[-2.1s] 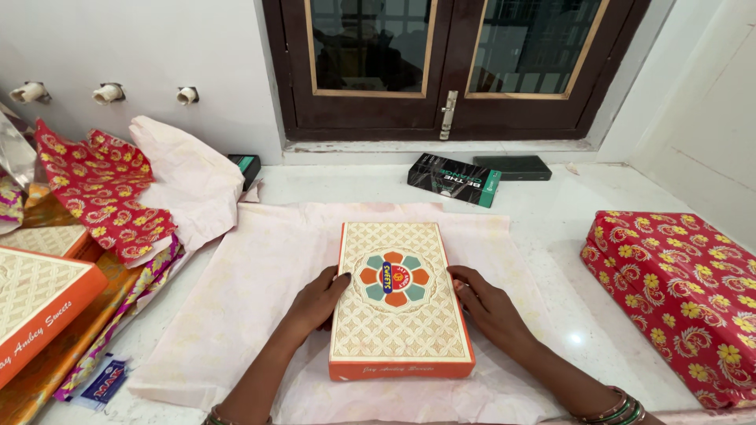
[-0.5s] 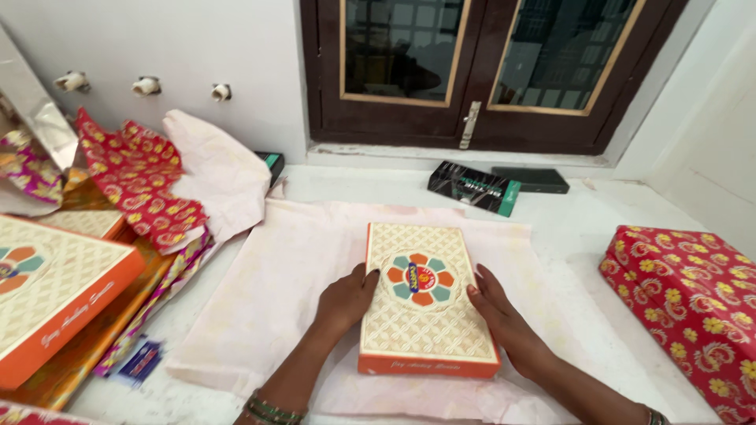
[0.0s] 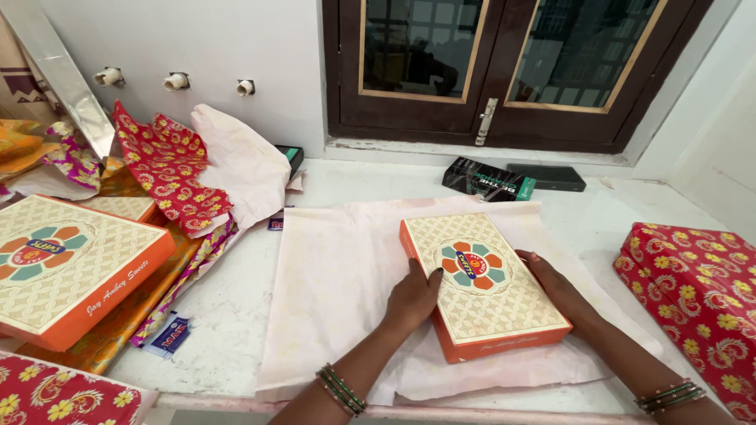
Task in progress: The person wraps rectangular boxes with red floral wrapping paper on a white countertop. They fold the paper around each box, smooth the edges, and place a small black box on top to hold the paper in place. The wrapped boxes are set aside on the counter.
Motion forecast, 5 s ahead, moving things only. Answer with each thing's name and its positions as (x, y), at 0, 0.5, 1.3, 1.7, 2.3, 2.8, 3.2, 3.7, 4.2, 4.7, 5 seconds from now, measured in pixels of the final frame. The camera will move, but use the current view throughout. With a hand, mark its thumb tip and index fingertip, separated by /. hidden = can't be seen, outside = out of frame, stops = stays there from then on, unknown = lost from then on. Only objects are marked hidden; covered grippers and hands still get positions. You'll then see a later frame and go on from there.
cream and orange sweets box: (480, 283) (462, 267) (443, 276) (444, 278) (446, 281) (443, 279) (443, 292) (438, 291) (439, 283) stops
red floral wrapping paper sheet: (439, 295) (439, 295) (439, 295) (439, 295) (439, 295) (463, 295) (457, 298) (462, 293) (458, 290) (471, 286) (489, 285)
left hand: (439, 272)/(417, 264) (412, 251)/(405, 248) (393, 259)/(392, 254) (397, 259)/(392, 250) (390, 258)/(377, 253) (297, 274)/(260, 273) (284, 281)/(271, 282) (285, 257)/(285, 263) (287, 253)/(287, 261) (293, 223)/(303, 227) (316, 224)/(330, 229)
right hand: (531, 254)/(508, 255) (517, 245)/(495, 243) (494, 273)/(489, 258) (495, 273)/(489, 259) (493, 276)/(492, 263) (487, 288)/(491, 263) (488, 296)/(489, 266) (476, 378)/(456, 298) (466, 360)/(463, 291) (463, 355)/(469, 294) (474, 362)/(464, 298)

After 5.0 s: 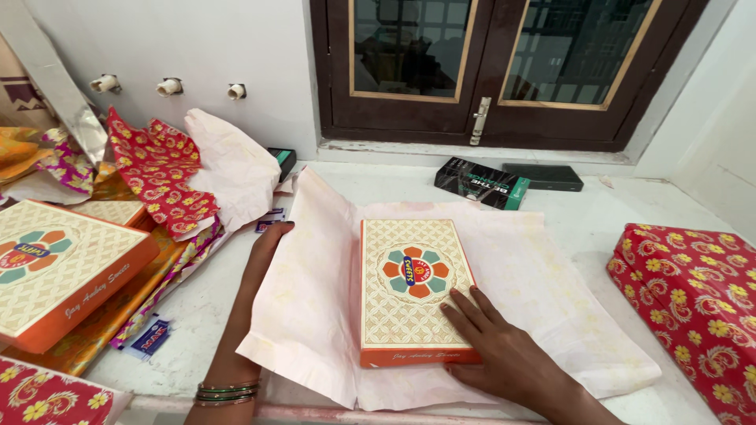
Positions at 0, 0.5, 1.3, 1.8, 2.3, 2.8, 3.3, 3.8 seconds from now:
cream and orange sweets box: (419, 289) (428, 287) (426, 290) (445, 287) (444, 288) (443, 283) (446, 286) (437, 293)
red floral wrapping paper sheet: (428, 296) (430, 292) (459, 298) (462, 305) (461, 307) (455, 303) (459, 300) (448, 307)
left hand: (295, 233)/(310, 237) (304, 236)/(319, 241) (370, 207)/(377, 208) (437, 275)/(448, 255) (436, 274)/(421, 243) (417, 239)/(398, 214) (445, 281)/(426, 243) (437, 285)/(421, 245)
right hand: (454, 369)/(444, 304) (469, 366)/(461, 316) (462, 367)/(457, 319) (474, 368)/(468, 326) (474, 371)/(448, 316) (482, 360)/(450, 326) (489, 346)/(475, 296) (492, 355)/(476, 299)

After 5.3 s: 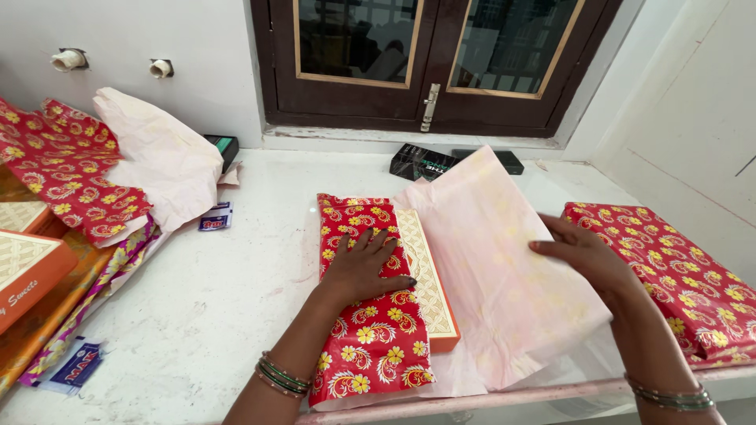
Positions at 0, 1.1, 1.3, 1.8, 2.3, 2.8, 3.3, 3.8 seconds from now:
red floral wrapping paper sheet: (439, 286) (381, 288) (379, 293) (381, 290) (382, 290) (384, 285) (382, 272) (383, 270)
left hand: (413, 287)/(392, 239) (353, 246)/(341, 217) (356, 246)/(339, 221) (404, 290)/(393, 243) (404, 297)/(392, 250) (410, 310)/(388, 251) stops
right hand: (535, 249)/(529, 224) (356, 331)/(343, 314) (370, 363)/(345, 330) (408, 337)/(390, 313) (416, 357)/(406, 317) (405, 195)/(404, 187) (369, 192)/(374, 188) (377, 178)/(381, 178)

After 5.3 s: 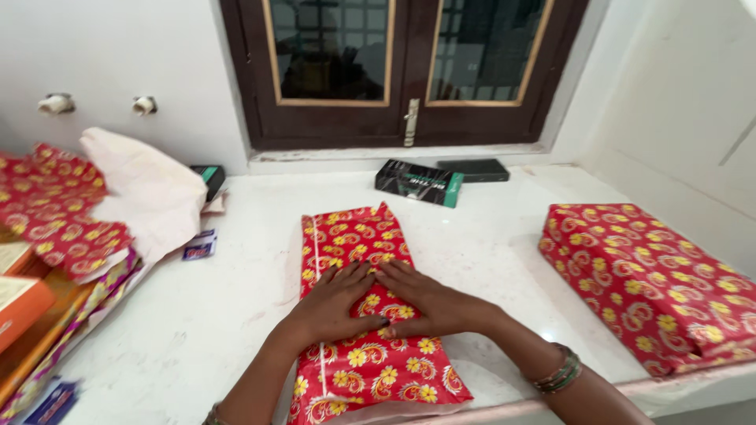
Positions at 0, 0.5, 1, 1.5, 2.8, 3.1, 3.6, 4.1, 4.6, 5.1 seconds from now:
left hand: (384, 325)/(373, 274) (380, 375)/(370, 298) (367, 384)/(368, 307) (367, 386)/(370, 308) (368, 386)/(370, 309) (367, 386)/(370, 307) (368, 388)/(371, 309) (357, 382)/(359, 282) outside/(285, 405) outside/(317, 387)
right hand: (390, 338)/(378, 273) (401, 378)/(386, 295) (417, 370)/(391, 303) (422, 376)/(405, 308) (488, 421)/(467, 397) (489, 406)/(442, 382) (451, 412)/(422, 390) (369, 380)/(377, 346) (344, 386)/(371, 348) (348, 388)/(368, 345)

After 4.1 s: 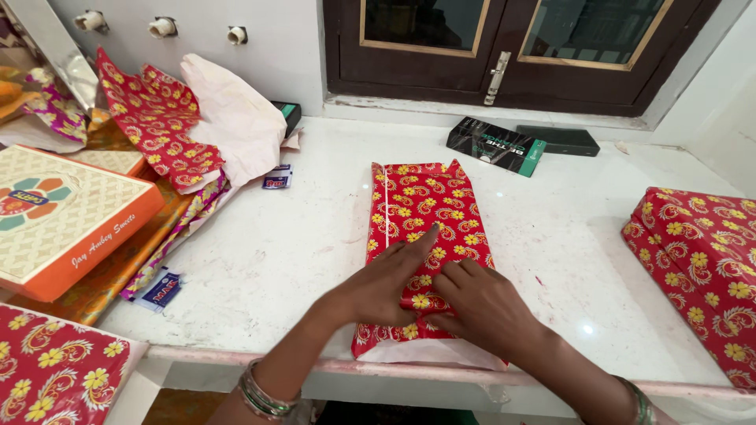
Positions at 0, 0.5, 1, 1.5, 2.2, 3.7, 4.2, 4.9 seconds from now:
red floral wrapping paper sheet: (428, 260) (431, 257) (431, 254) (430, 251) (429, 250) (436, 237) (431, 239) (432, 233)
left hand: (419, 321)/(435, 229) (335, 341)/(349, 326) (349, 355)/(379, 317) (352, 335)/(386, 316) (346, 337)/(387, 317) (381, 332)/(384, 318) (388, 313)/(393, 297) (391, 300)/(398, 277)
right hand: (430, 321)/(442, 292) (405, 322)/(436, 293) (407, 324)/(433, 290) (406, 320)/(429, 296) (546, 364)/(509, 336) (485, 347)/(480, 326) (484, 333)/(484, 324) (479, 314)/(482, 299)

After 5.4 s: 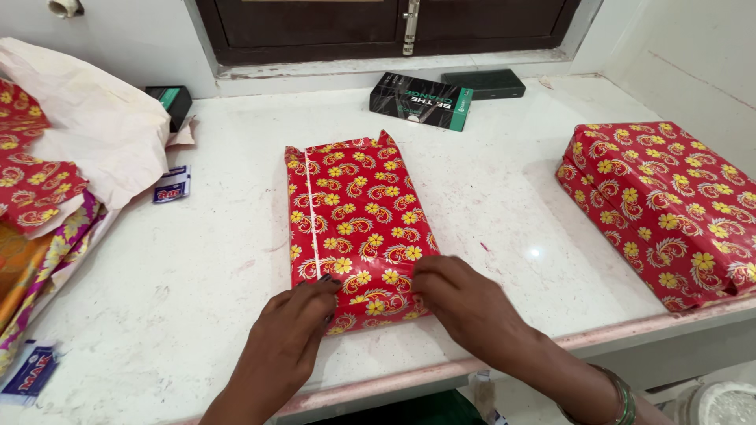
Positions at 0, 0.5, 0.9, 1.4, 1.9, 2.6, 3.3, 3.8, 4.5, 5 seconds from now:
red floral wrapping paper sheet: (357, 230) (367, 235) (359, 234) (326, 262) (335, 263) (371, 253) (381, 250) (379, 237) (381, 226) (383, 230)
small black and green printed box: (421, 102) (421, 102) (421, 102) (421, 102) (421, 102) (421, 102) (421, 102) (417, 92) (420, 110) (403, 97)
left hand: (327, 321)/(334, 302) (278, 337)/(330, 307) (324, 332)/(355, 307) (465, 232)/(457, 221) (306, 316)/(321, 267) (395, 297)/(388, 282) (362, 166)/(355, 152) (359, 171)/(345, 155) stops
right hand: (429, 303)/(417, 287) (417, 340)/(407, 306) (429, 318)/(427, 276) (432, 193)/(410, 172) (430, 187)/(413, 172) (385, 166)/(358, 152) (388, 165)/(365, 155) (417, 110)/(416, 94) (435, 114)/(451, 115) (410, 108)/(426, 102)

